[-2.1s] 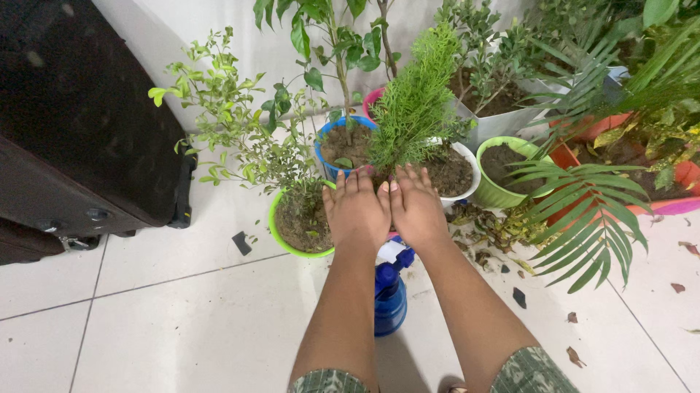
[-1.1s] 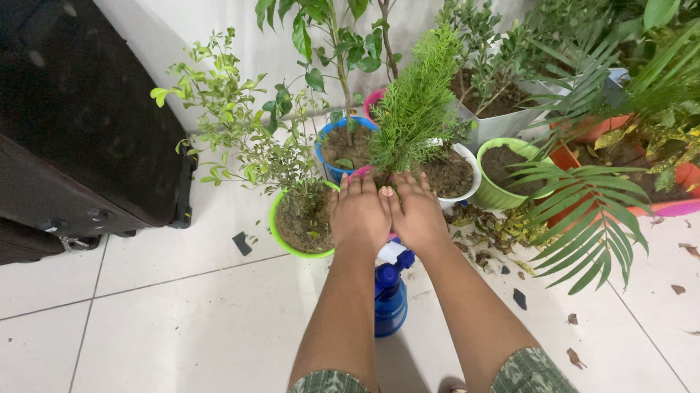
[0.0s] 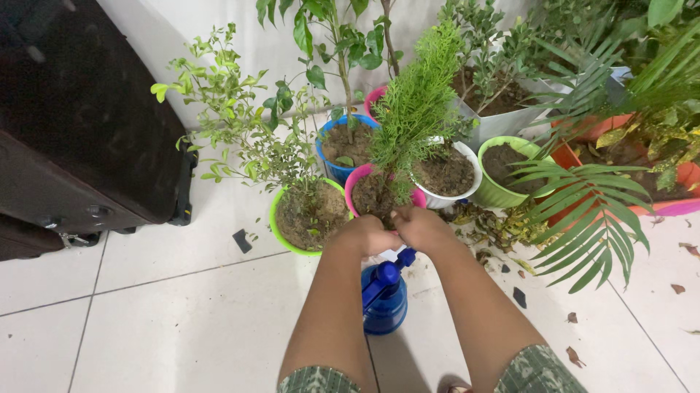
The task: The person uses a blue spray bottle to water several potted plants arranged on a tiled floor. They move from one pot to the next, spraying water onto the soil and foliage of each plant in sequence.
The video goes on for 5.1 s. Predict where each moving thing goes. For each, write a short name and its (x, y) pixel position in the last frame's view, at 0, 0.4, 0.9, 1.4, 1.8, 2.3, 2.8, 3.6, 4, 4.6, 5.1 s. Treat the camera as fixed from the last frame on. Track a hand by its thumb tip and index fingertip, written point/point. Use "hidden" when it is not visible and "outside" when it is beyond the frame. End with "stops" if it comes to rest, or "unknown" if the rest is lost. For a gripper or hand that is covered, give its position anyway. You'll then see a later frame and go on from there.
blue spray bottle: (384, 295) (384, 295) (389, 292) (376, 270) (366, 272) (352, 287) (315, 301) (240, 324) (234, 328) (214, 342) (221, 356)
left hand: (398, 249)/(379, 245) (406, 287)/(389, 255) (383, 281)/(378, 265) (389, 207)/(373, 225) (379, 177)/(361, 192) (356, 193)/(327, 218) (308, 209)/(314, 236) (262, 218)/(265, 264) (267, 221)/(267, 264) (264, 218)/(256, 248) (274, 238)/(271, 257)
right hand: (394, 214)/(396, 210) (391, 206)/(397, 211) (384, 206)/(401, 204) (389, 174)/(398, 215) (367, 170)/(358, 210) (353, 175)/(342, 204) (299, 207)/(322, 221) (251, 241)/(285, 257) (251, 240)/(287, 255) (236, 228)/(273, 253) (261, 239)/(264, 262)

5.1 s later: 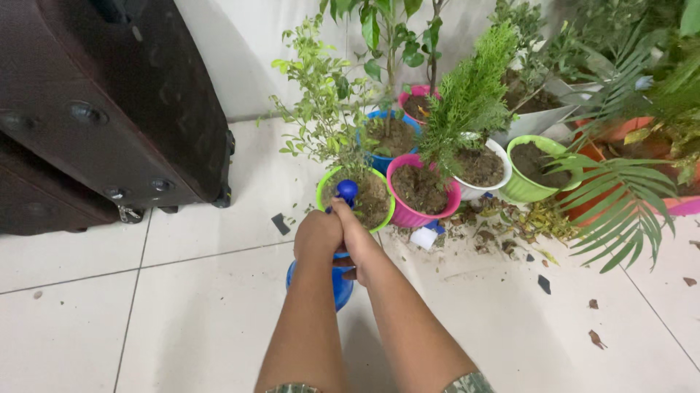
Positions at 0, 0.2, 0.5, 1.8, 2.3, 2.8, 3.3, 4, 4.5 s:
right hand: (335, 201)/(325, 229) (322, 202)/(315, 235) (321, 202)/(313, 220) (327, 196)/(324, 220) (330, 198)/(323, 222) (328, 199)/(323, 221) (325, 202)/(322, 223) (314, 203)/(311, 226) (322, 201)/(322, 222)

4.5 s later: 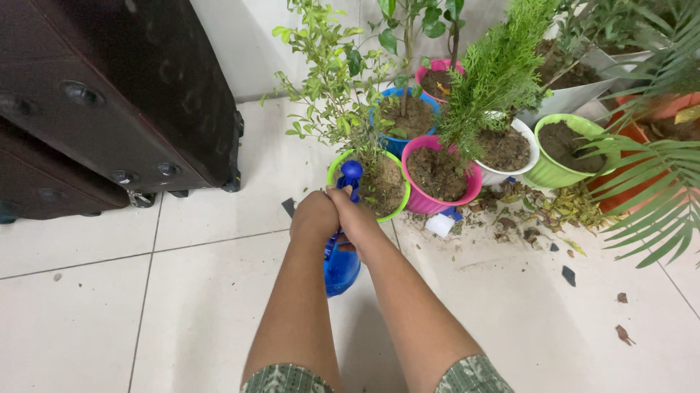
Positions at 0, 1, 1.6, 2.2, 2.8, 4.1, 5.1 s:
blue spray bottle: (340, 253) (362, 270) (356, 262) (354, 255) (356, 255) (349, 249) (354, 251)
left hand: (350, 185)/(331, 206) (373, 203)/(367, 211) (363, 192)/(353, 206) (363, 189)/(350, 198) (364, 188)/(347, 205) (355, 186)/(341, 205) (347, 187)/(339, 201)
right hand: (331, 187)/(331, 209) (356, 192)/(353, 225) (347, 189)/(346, 223) (348, 186)/(343, 210) (350, 184)/(347, 211) (350, 179)/(342, 209) (352, 175)/(342, 208)

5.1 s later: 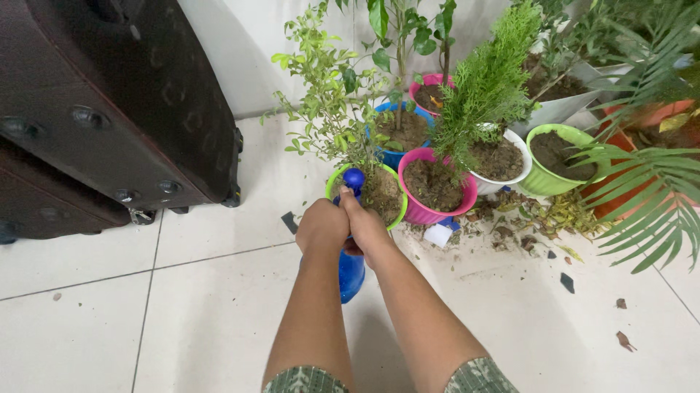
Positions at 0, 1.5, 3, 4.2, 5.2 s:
blue spray bottle: (349, 262) (327, 264) (342, 264) (338, 276) (341, 274)
left hand: (340, 200)/(333, 214) (332, 207)/(322, 240) (348, 221)/(348, 245) (330, 269)/(318, 256) (331, 266)/(320, 255)
right hand: (344, 189)/(336, 221) (329, 203)/(348, 224) (342, 210)/(357, 191) (325, 237)/(334, 214) (332, 239)/(337, 222)

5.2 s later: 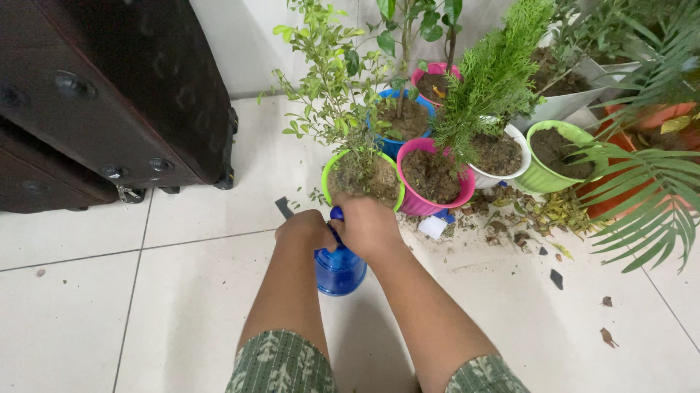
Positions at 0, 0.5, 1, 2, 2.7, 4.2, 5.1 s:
blue spray bottle: (340, 260) (339, 256) (339, 255) (321, 242) (300, 256) (308, 228) (337, 193)
left hand: (330, 251)/(319, 240) (328, 251)/(315, 236) (328, 246)/(318, 236) (325, 191)/(315, 222) (297, 180)/(293, 224) (331, 169)/(311, 209) (351, 131)/(332, 178)
right hand: (333, 224)/(339, 207) (329, 166)/(343, 147) (333, 192)/(333, 184) (327, 180)/(356, 213) (344, 200)/(365, 216) (454, 210)/(440, 226) (488, 191)/(476, 211)

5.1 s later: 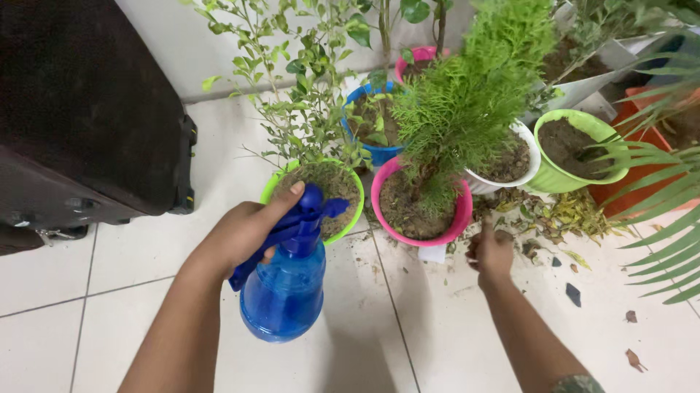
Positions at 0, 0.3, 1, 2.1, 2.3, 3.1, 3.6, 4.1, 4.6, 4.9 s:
blue spray bottle: (284, 275) (296, 270) (293, 270) (286, 289) (287, 284) (341, 253) (338, 258) (305, 296) (255, 340) (249, 348)
white pot with small-leaved plant: (503, 156) (512, 161) (510, 169) (510, 187) (519, 191) (491, 196) stops
pale green ribbed pot of soil: (576, 151) (576, 151) (576, 151) (576, 151) (576, 151) (577, 158) (590, 178) (572, 214) stops
left hand: (297, 186)/(279, 248) (304, 186)/(290, 247) (297, 192)/(285, 248) (300, 210)/(280, 263) (296, 204)/(277, 257) (341, 209)/(323, 236) (339, 211)/(313, 245) (331, 216)/(320, 252) (245, 226)/(241, 266) (242, 251)/(235, 282)
right hand: (486, 219)/(473, 242) (525, 191)/(508, 201) (518, 195)/(516, 193) (497, 220)/(492, 224) (536, 219)/(512, 247) (594, 176)/(586, 186) (617, 208)/(613, 212) (474, 261)/(470, 258) (251, 236)/(232, 268) (251, 240)/(229, 277)

